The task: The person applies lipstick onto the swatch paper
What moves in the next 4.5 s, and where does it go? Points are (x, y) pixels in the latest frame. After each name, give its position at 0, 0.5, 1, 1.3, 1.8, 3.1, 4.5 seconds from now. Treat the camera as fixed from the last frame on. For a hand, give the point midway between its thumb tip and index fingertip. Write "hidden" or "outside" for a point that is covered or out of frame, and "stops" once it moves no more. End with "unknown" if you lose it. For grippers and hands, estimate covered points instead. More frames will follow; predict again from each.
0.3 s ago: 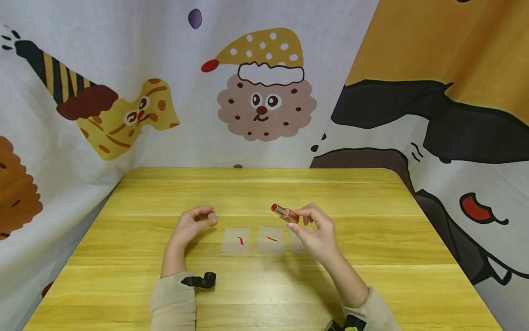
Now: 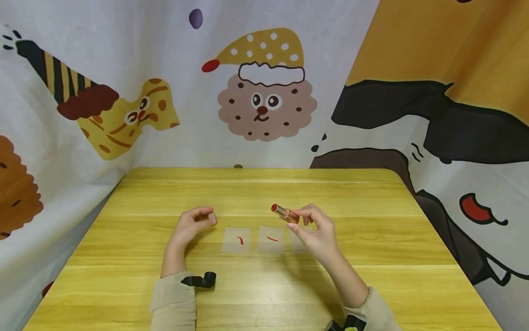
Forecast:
rose gold lipstick cap: (212, 219) (213, 219) (214, 215) (215, 209) (217, 199) (237, 198) (260, 208)
left hand: (215, 216) (215, 218) (216, 212) (216, 206) (216, 197) (235, 197) (258, 206)

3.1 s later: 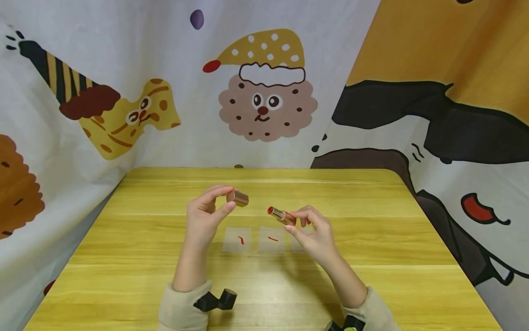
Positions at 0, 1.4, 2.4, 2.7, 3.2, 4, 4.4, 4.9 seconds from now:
rose gold lipstick cap: (238, 198) (261, 207) (267, 210) (270, 211) (276, 213) (278, 210) (280, 204) (278, 202)
left hand: (235, 196) (258, 206) (265, 208) (268, 209) (274, 211) (277, 207) (280, 202) (282, 199)
right hand: (289, 224) (289, 226) (288, 226) (288, 226) (289, 225) (288, 221) (284, 214) (280, 211)

